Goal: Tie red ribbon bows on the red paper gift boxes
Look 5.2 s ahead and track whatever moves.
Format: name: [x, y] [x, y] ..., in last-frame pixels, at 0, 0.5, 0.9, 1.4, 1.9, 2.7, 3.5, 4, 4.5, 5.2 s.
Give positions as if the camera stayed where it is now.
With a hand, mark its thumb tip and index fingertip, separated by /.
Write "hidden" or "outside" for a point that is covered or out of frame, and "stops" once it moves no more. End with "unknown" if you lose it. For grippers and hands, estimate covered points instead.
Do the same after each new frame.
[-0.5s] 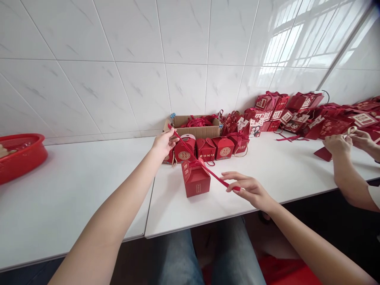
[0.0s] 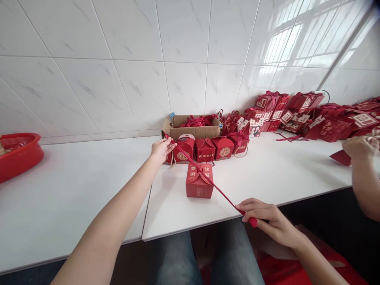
left hand: [173, 139]/[171, 140] [177, 153]/[172, 140] [198, 176]/[199, 165] [187, 166]/[183, 154] [191, 169]/[190, 162] [195, 171]/[193, 176] [196, 170]/[186, 177] [202, 163]/[203, 161] [203, 159]/[201, 163] [208, 156]/[205, 162]
right hand: [253, 219]/[243, 224] [260, 183]/[267, 189] [206, 172]/[201, 167] [209, 169]/[207, 165] [211, 171]/[207, 165] [211, 170]/[215, 173] [216, 171]/[213, 177] [209, 166]/[202, 164] [203, 165]/[202, 169] [204, 166]/[203, 167]

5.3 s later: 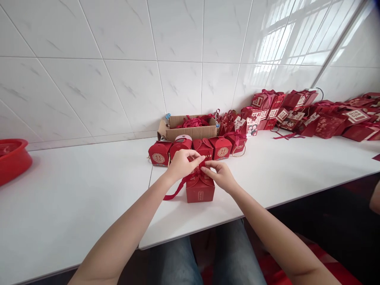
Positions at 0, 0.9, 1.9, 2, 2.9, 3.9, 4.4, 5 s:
square red paper gift box: [200, 188] [204, 188] [194, 176] [194, 176] [196, 179] [197, 180] [198, 179] [198, 173]
red satin ribbon: [200, 169] [197, 169] [191, 160] [192, 159] [192, 164] [192, 164] [195, 163] [199, 156]
left hand: [206, 156]/[202, 163] [194, 171]/[182, 175] [189, 159]/[186, 161] [190, 160]/[187, 163] [192, 165]/[189, 166] [192, 165]/[190, 163] [194, 162]/[193, 162] [196, 156]/[195, 151]
right hand: [202, 168]/[200, 169] [202, 172]/[197, 171] [192, 159]/[195, 153] [192, 161]/[195, 156] [194, 162]/[192, 163] [196, 166]/[193, 168] [197, 163]/[196, 165] [200, 156]/[199, 161]

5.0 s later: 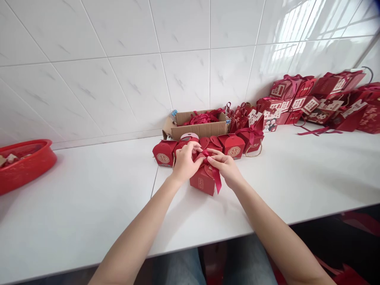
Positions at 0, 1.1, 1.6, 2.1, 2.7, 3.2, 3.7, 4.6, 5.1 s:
square red paper gift box: [204, 176] [201, 185] [203, 187] [206, 192] stops
red satin ribbon: [205, 157] [197, 168] [201, 173] [204, 178] [205, 179] [203, 178] [203, 179] [206, 182] [207, 182]
left hand: [202, 157]/[201, 152] [192, 168]/[194, 168] [195, 171]/[198, 172] [198, 178]/[201, 175] [202, 178]/[207, 175] [199, 175]/[203, 175] [195, 175]/[198, 175] [203, 182]/[202, 181] [204, 185]/[200, 187]
right hand: [206, 158]/[205, 163] [204, 164]/[202, 164] [203, 162]/[198, 157] [213, 174]/[202, 174] [209, 177]/[206, 177] [213, 174]/[201, 174] [217, 178]/[206, 188] [217, 177]/[207, 189] [214, 180]/[208, 192]

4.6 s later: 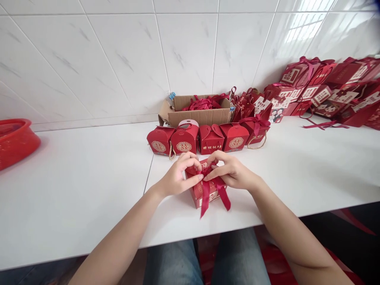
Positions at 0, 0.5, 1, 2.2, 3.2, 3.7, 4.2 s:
left hand: [201, 175]/[200, 174] [203, 179]/[199, 180] [203, 173]/[197, 177] [199, 169]/[200, 173] [202, 165]/[207, 154] [205, 167]/[204, 161] [203, 167]/[204, 158]
right hand: [218, 170]/[206, 183] [214, 174]/[207, 187] [214, 173]/[207, 187] [212, 171]/[208, 161] [215, 174]/[210, 162] [211, 169]/[206, 166] [216, 175]/[209, 175]

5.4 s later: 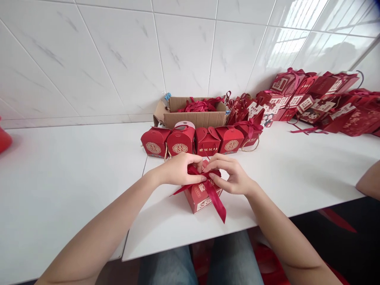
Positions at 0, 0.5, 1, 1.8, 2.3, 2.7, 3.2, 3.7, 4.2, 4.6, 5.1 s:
square red paper gift box: [202, 190] [201, 189] [200, 189] [202, 183] [201, 184] [202, 185] [202, 185] [199, 188] [197, 188] stops
red satin ribbon: [205, 177] [199, 175] [199, 175] [197, 165] [201, 171] [202, 170] [200, 169] [197, 171] [195, 173] stops
left hand: [206, 179]/[197, 176] [195, 169]/[199, 167] [196, 169]/[198, 166] [189, 169]/[180, 175] [189, 186]/[175, 201] [188, 182]/[174, 195] [198, 163]/[200, 160] [195, 157]/[198, 166] [191, 159]/[183, 170] [192, 162]/[180, 172] [196, 170]/[190, 172]
right hand: [213, 175]/[205, 175] [210, 177]/[200, 177] [210, 178]/[198, 174] [198, 160]/[204, 165] [200, 159]/[204, 165] [199, 160]/[203, 166] [200, 161]/[200, 163] [196, 163]/[197, 163] [202, 164]/[200, 169] [203, 176]/[195, 176] [205, 178]/[194, 177]

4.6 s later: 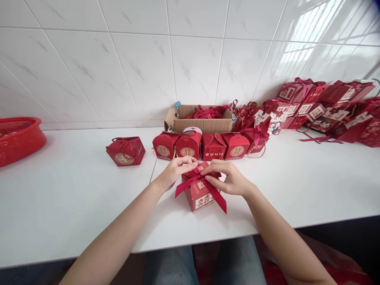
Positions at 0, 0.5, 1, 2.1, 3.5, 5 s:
red satin ribbon: [199, 176] [201, 175] [198, 174] [201, 175] [197, 175] [212, 172]
left hand: [198, 164]/[187, 173] [202, 171]/[196, 174] [198, 166]/[188, 174] [194, 167]/[188, 173] [199, 166]/[191, 173] [209, 172]/[201, 174]
right hand: [209, 178]/[201, 178] [211, 180]/[200, 178] [211, 179]/[201, 177] [217, 172]/[205, 163] [212, 173]/[196, 176] [218, 178]/[223, 193]

